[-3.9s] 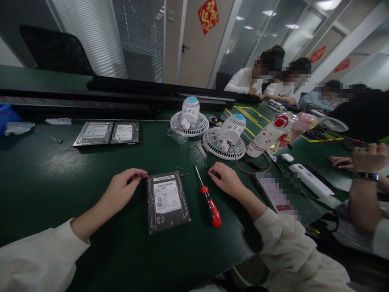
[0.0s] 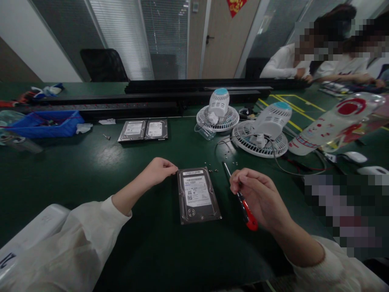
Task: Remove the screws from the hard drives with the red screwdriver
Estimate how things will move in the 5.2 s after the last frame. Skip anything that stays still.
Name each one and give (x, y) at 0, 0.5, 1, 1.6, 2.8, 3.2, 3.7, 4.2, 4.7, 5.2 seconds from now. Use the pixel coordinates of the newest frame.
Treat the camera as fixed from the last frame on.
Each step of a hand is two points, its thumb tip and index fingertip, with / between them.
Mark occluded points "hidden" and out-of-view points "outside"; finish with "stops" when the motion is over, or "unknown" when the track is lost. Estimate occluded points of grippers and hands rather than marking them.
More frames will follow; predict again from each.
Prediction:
red and black screwdriver: (243, 203) (243, 203) (243, 203) (238, 196) (243, 85) (198, 114) (186, 122) (180, 128) (178, 129) (174, 130)
left hand: (177, 169)/(178, 173) (176, 168)/(177, 172) (173, 170)/(176, 165) (177, 172)/(181, 171) stops
right hand: (237, 175)/(237, 183) (238, 175)/(238, 185) (249, 192)/(234, 187) (252, 211)/(234, 205) (243, 80)/(259, 20) (197, 115)/(207, 75) (186, 127)/(188, 93) (182, 135)/(179, 101) (179, 136)/(175, 102) (173, 135)/(167, 99)

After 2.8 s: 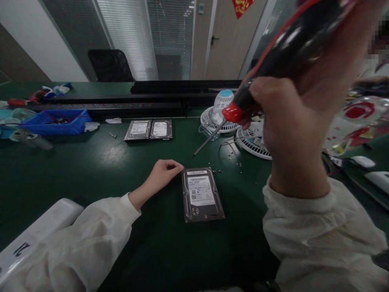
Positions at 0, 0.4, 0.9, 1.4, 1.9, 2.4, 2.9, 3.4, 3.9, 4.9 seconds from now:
red and black screwdriver: (255, 91) (206, 115) (195, 123) (190, 129) (187, 130) stops
right hand: (253, 85)/(271, 30) (204, 116)/(216, 78) (193, 128)/(197, 95) (189, 135)/(188, 103) (186, 136)/(184, 104) (180, 135)/(177, 101) (182, 130)/(180, 104) (186, 130)/(183, 103) stops

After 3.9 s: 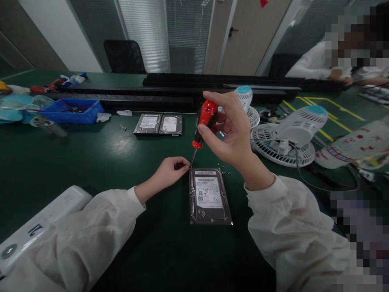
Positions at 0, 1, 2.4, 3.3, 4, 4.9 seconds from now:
red and black screwdriver: (202, 129) (203, 129) (203, 129) (215, 121) (347, 124) outside
left hand: (189, 167)/(191, 170) (188, 167)/(190, 169) (190, 169)/(191, 170) (190, 169)/(192, 170) (198, 162)/(196, 165) (221, 165)/(220, 167)
right hand: (200, 128)/(200, 98) (200, 128)/(201, 98) (200, 129)/(201, 98) (208, 119)/(217, 79) (312, 147)/(324, 51) unknown

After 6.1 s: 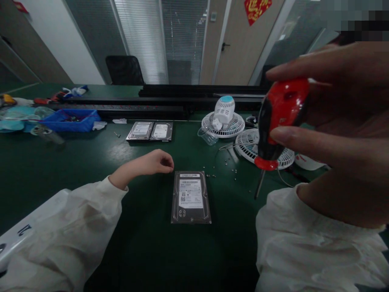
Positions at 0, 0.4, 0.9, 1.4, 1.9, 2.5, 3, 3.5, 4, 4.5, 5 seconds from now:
red and black screwdriver: (275, 134) (267, 134) (268, 134) (265, 134) (262, 134) (257, 137) (213, 122) (175, 133) (174, 137) stops
right hand: (263, 136)/(266, 71) (258, 138)/(259, 76) (254, 146)/(252, 80) (241, 123)/(259, 76) (241, 124)/(265, 82) (233, 101)/(254, 27) (214, 120)/(218, 77) (174, 137)/(170, 112) (171, 138)/(168, 115) stops

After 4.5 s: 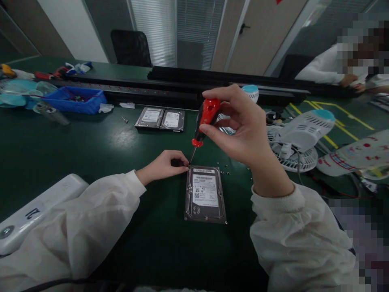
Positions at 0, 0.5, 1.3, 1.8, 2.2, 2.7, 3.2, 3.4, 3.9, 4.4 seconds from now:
right hand: (200, 130)/(200, 100) (199, 131)/(199, 99) (201, 119)/(197, 92) (207, 117)/(190, 86) (211, 114)/(194, 81) (200, 121)/(191, 89) (206, 120)/(202, 93) (199, 122)/(201, 104) (199, 125)/(204, 109) (208, 121)/(205, 107)

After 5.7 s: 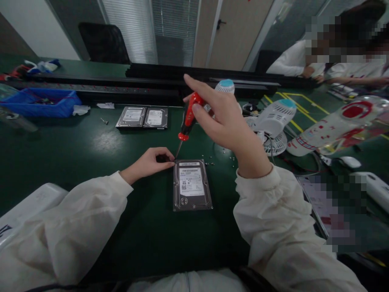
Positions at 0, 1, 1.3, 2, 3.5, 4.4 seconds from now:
right hand: (188, 105)/(177, 80) (189, 113)/(177, 87) (187, 117)/(174, 94) (180, 123)/(172, 100) (180, 112)/(186, 105) (185, 110)/(175, 95)

